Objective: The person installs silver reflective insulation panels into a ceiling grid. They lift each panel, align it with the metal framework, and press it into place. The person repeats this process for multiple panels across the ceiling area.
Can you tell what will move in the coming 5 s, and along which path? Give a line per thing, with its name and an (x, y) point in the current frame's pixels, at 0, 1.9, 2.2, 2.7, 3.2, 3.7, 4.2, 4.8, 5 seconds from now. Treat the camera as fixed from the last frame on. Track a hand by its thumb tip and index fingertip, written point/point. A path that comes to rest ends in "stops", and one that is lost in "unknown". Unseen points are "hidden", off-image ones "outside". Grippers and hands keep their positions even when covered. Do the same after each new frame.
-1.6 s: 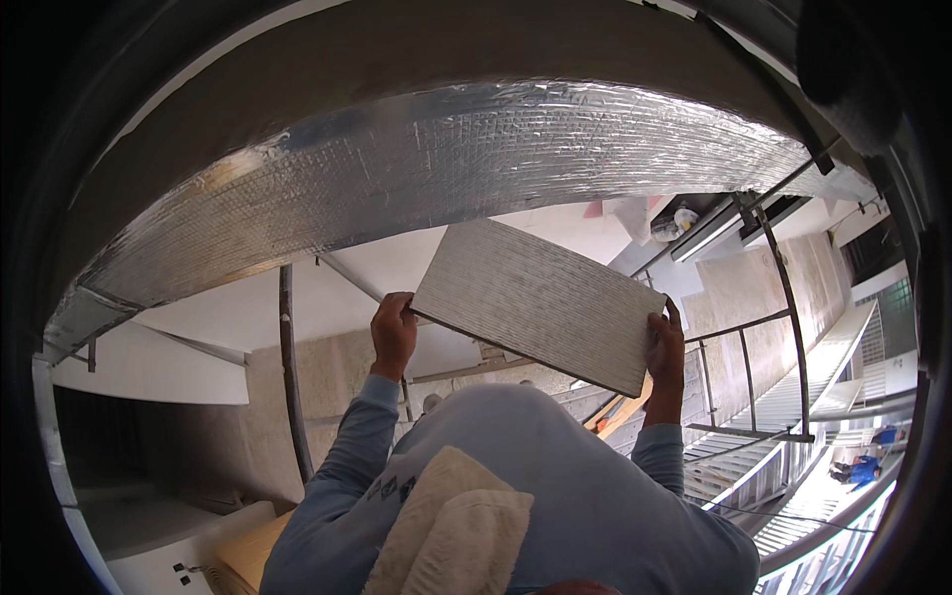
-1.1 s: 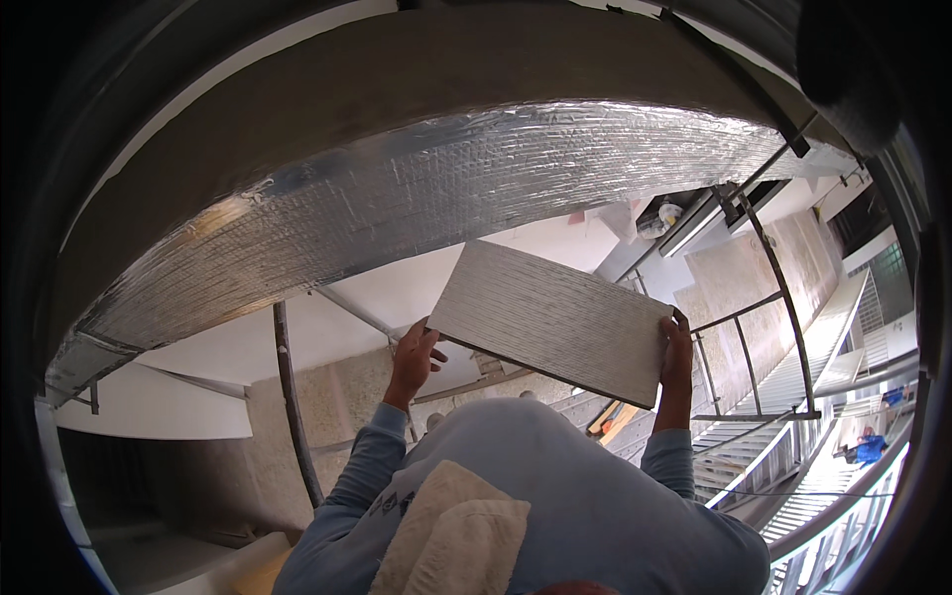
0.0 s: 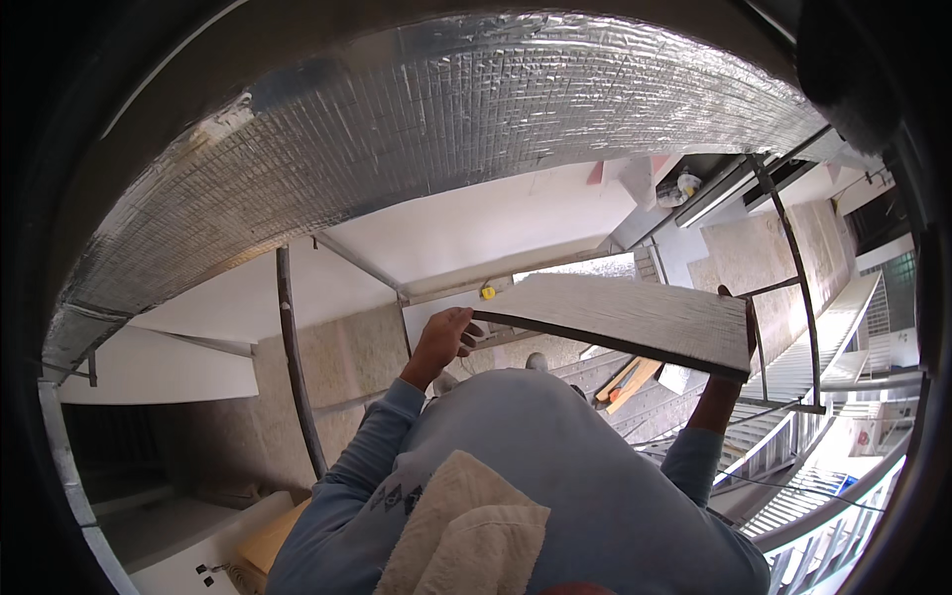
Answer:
silver foil-faced insulation panel: (625, 317) (749, 380) (787, 363) (823, 161) (867, 130) (764, 12) outside outside outside
left hand: (467, 310)/(476, 321) (601, 315)/(599, 302) (693, 377)/(699, 327) outside outside outside outside outside outside
right hand: (751, 306)/(734, 294) (822, 402)/(820, 371) (825, 388)/(828, 358) (854, 310)/(869, 291) (908, 227)/(890, 164) (887, 172)/(874, 103) (880, 135)/(861, 79) (877, 147)/(872, 111) (870, 159)/(863, 123)

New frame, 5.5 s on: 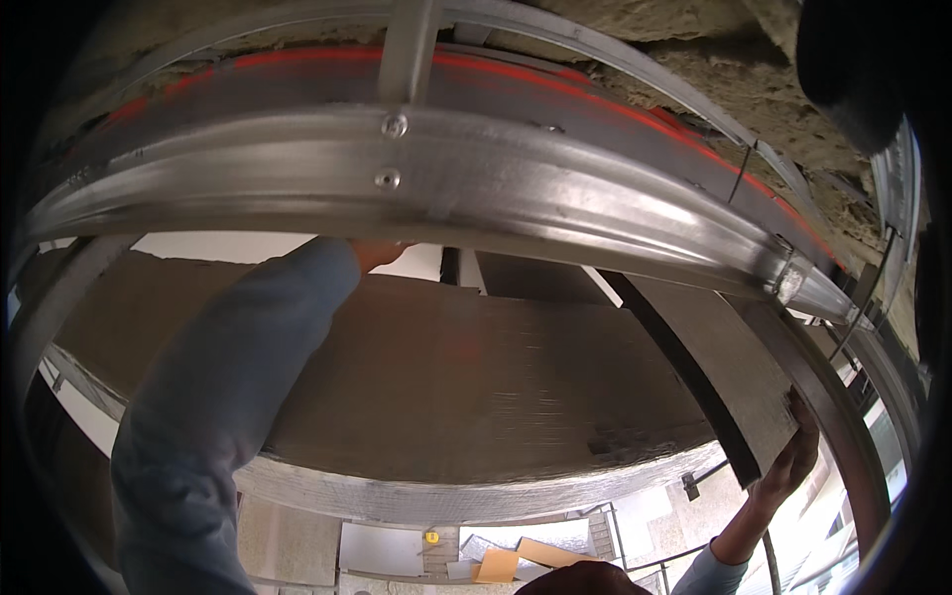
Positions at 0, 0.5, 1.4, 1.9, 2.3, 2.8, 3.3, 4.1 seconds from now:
silver foil-faced insulation panel: (692, 324) (660, 298) (594, 325) (594, 322) (617, 304) (592, 323) (572, 316) (608, 275)
left hand: (438, 202)/(438, 208) (463, 212)/(474, 206) (446, 248)/(444, 249) (456, 260)/(462, 253) (456, 266)/(453, 265) (465, 273)/(448, 260) (456, 269)/(452, 262) (459, 267)/(483, 241)
right hand: (792, 441)/(796, 402) (769, 401)/(785, 361) (692, 430)/(711, 393) (696, 412)/(710, 380) (739, 394)/(750, 360) (690, 420)/(705, 385) (661, 417)/(679, 386) (710, 353)/(710, 335)

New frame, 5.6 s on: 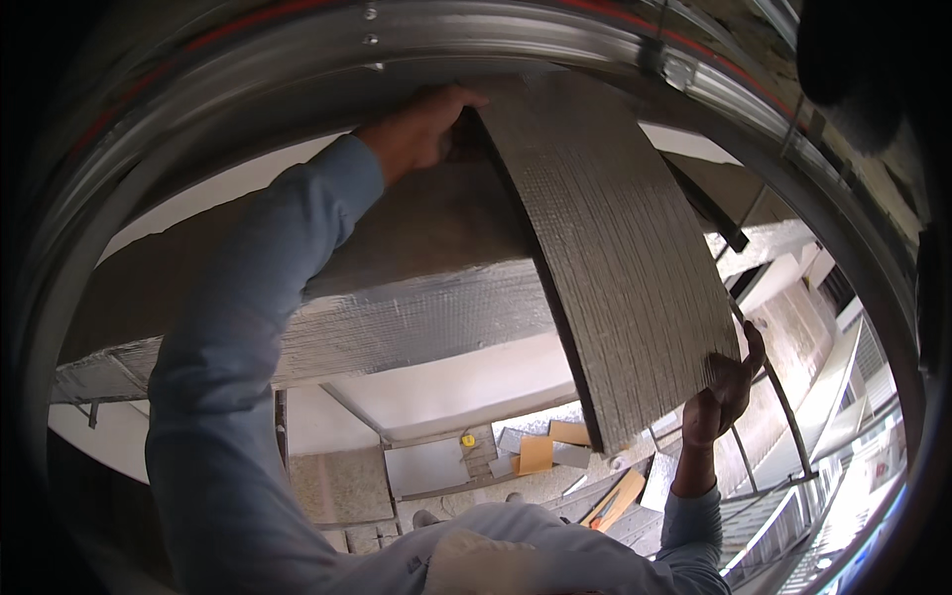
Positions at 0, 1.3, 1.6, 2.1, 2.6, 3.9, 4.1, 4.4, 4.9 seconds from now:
silver foil-faced insulation panel: (617, 245) (595, 418) (589, 427) (577, 430) (575, 431) (569, 424) (577, 414) (555, 420) (567, 408)
left hand: (491, 90)/(490, 104) (551, 391)/(549, 388) (553, 371)/(553, 386) (540, 355)/(558, 371) (545, 354)/(553, 362) (549, 391)/(538, 399) (535, 408)/(519, 408) (511, 425)/(504, 442) (531, 418)/(524, 423)
right hand: (707, 386)/(717, 358) (679, 420)/(654, 422) (672, 411)/(647, 425) (655, 394)/(625, 403) (652, 403)/(629, 397) (623, 413)/(602, 415) (629, 407)/(611, 412) (602, 427)/(606, 430) (595, 448)/(568, 446)

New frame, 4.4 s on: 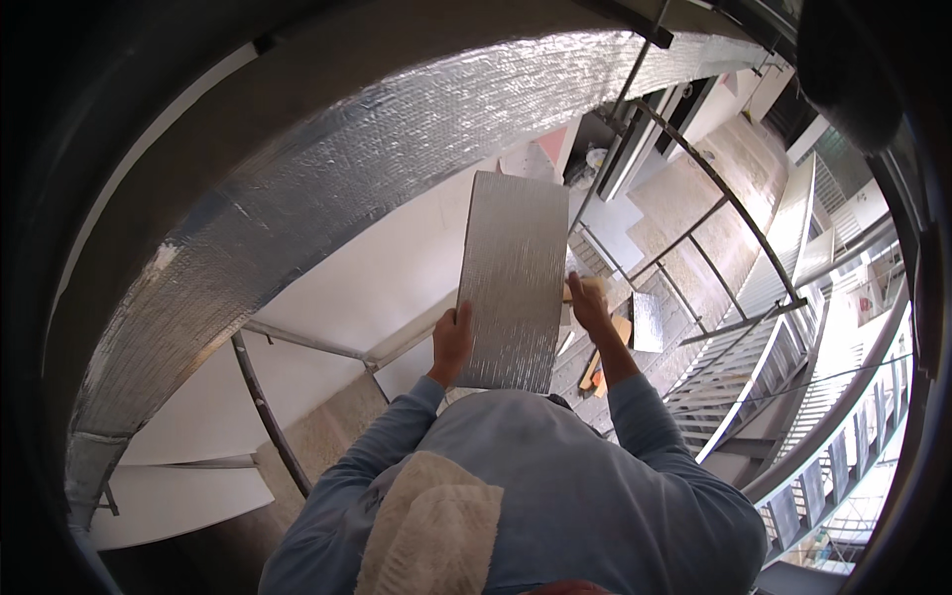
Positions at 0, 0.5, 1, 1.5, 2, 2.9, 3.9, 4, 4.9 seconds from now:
silver foil-faced insulation panel: (513, 283) (522, 266) (608, 272) (694, 271) (622, 169) (667, 206) (554, 356) (548, 354) (604, 288)
left hand: (469, 302)/(470, 323) (484, 288)/(481, 296) (564, 322)/(558, 306) (579, 358)/(578, 334) (575, 356)/(564, 314) (472, 245)/(450, 161) (454, 346)/(444, 346) (447, 349)/(435, 349) (482, 318)/(470, 310)
right hand: (567, 277)/(572, 280) (567, 301)/(539, 307) (586, 360)/(602, 340) (606, 368)/(602, 350) (672, 324)/(675, 297) (720, 303)/(723, 283) (678, 396)/(683, 388) (672, 387)/(678, 379) (730, 299)/(734, 290)

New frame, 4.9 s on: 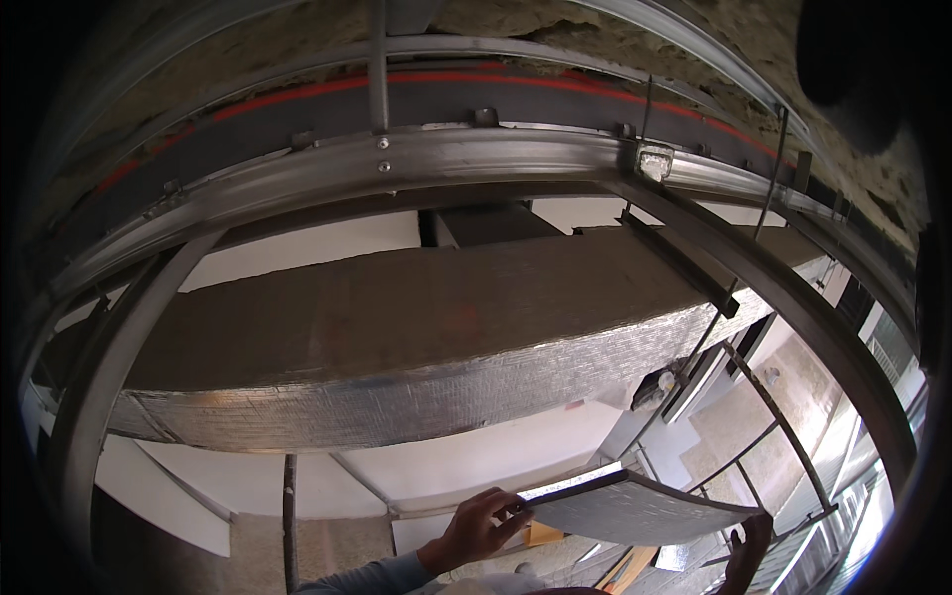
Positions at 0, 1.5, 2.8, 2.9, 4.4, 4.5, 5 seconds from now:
silver foil-faced insulation panel: (637, 510) (643, 530) (659, 594) (658, 588) (676, 363) (675, 357) (671, 330)
left hand: (531, 515)/(524, 506) (504, 533)/(506, 513) (512, 564)/(509, 562) (517, 564)/(512, 565) (677, 355)/(673, 357) (677, 347)/(672, 348) (674, 321)/(669, 318)
right hand: (750, 522)/(756, 514) (725, 582)/(733, 570) outside outside (764, 402)/(772, 406) stops

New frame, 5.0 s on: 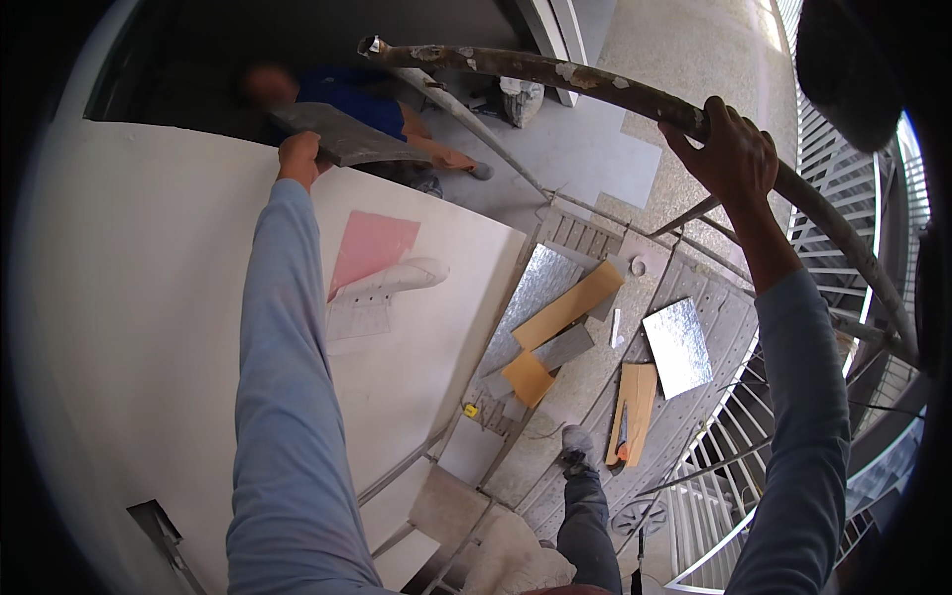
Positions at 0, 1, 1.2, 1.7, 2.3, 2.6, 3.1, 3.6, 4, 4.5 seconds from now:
silver foil-faced insulation panel: (342, 137) (357, 114) (357, 114) hidden hidden hidden hidden hidden hidden hidden
left hand: (318, 134)/(317, 132) (409, 230)/(419, 253) (534, 461)/(525, 452) (539, 541)/(537, 537) (497, 575)/(507, 568) outside outside outside outside outside
right hand: (670, 130)/(706, 123) (682, 117)/(712, 104) (689, 102)/(707, 87) (640, 319)/(669, 281) (505, 535)/(518, 513) (493, 552)/(507, 536) (538, 576)/(552, 565) unknown

